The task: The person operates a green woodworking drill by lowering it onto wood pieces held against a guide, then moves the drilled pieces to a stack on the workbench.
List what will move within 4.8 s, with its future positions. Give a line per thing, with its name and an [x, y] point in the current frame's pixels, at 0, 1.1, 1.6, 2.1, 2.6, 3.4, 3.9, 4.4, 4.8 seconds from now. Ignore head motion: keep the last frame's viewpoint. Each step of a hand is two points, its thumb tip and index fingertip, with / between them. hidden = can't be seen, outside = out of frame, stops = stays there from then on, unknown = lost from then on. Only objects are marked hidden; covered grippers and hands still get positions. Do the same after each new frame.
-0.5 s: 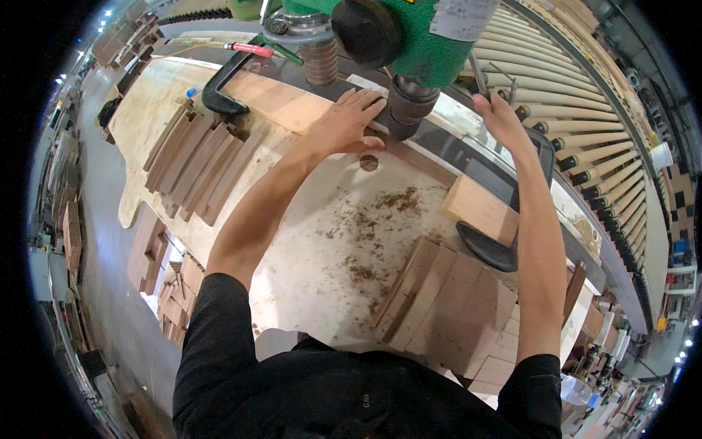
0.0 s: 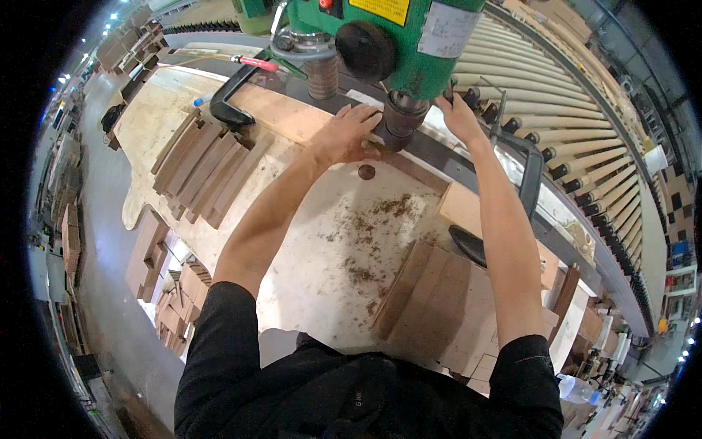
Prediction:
drill press feed lever with black grip: [449, 92] [506, 68] [507, 74] [510, 76] [506, 76] [503, 76] [501, 77] [475, 88] [444, 95]
brown wooden strip: [406, 165] [399, 275] [398, 284] stops
brown wooden strip: [240, 181] [240, 181] [240, 181] [240, 181] [245, 174] [366, 153] [374, 147] stops
left hand: [378, 154]/[383, 116] [388, 310]/[377, 290] [258, 180]/[249, 165] [191, 150]/[194, 142] [250, 184]/[251, 176] [365, 160]/[366, 155] [371, 155]/[374, 146] [369, 149]/[376, 124] [369, 148]/[376, 126]
right hand: [438, 98]/[451, 95] [524, 91]/[530, 92] [529, 98]/[535, 102] [530, 103]/[540, 98] [526, 102]/[530, 106] [521, 100]/[528, 110] [520, 102]/[526, 113] [476, 111]/[486, 114] [433, 93]/[444, 91]

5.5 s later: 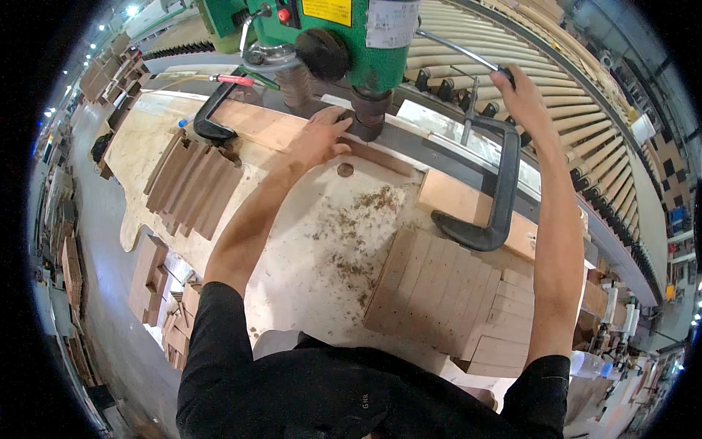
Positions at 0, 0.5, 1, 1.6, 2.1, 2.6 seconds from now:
drill press feed lever with black grip: [467, 55] [441, 77] [415, 90] [469, 59] [464, 56] [463, 57]
brown wooden strip: [373, 155] [386, 161] [382, 160] [381, 158] [371, 200] [363, 277]
left hand: [343, 147]/[348, 120] [356, 157]/[355, 120] [357, 159]/[359, 118] [360, 156]/[361, 141] [352, 209]/[352, 197] [355, 312]/[352, 287]
right hand: [494, 69]/[503, 73] [441, 96]/[451, 102] [403, 89]/[414, 85] [485, 79]/[493, 90] stops

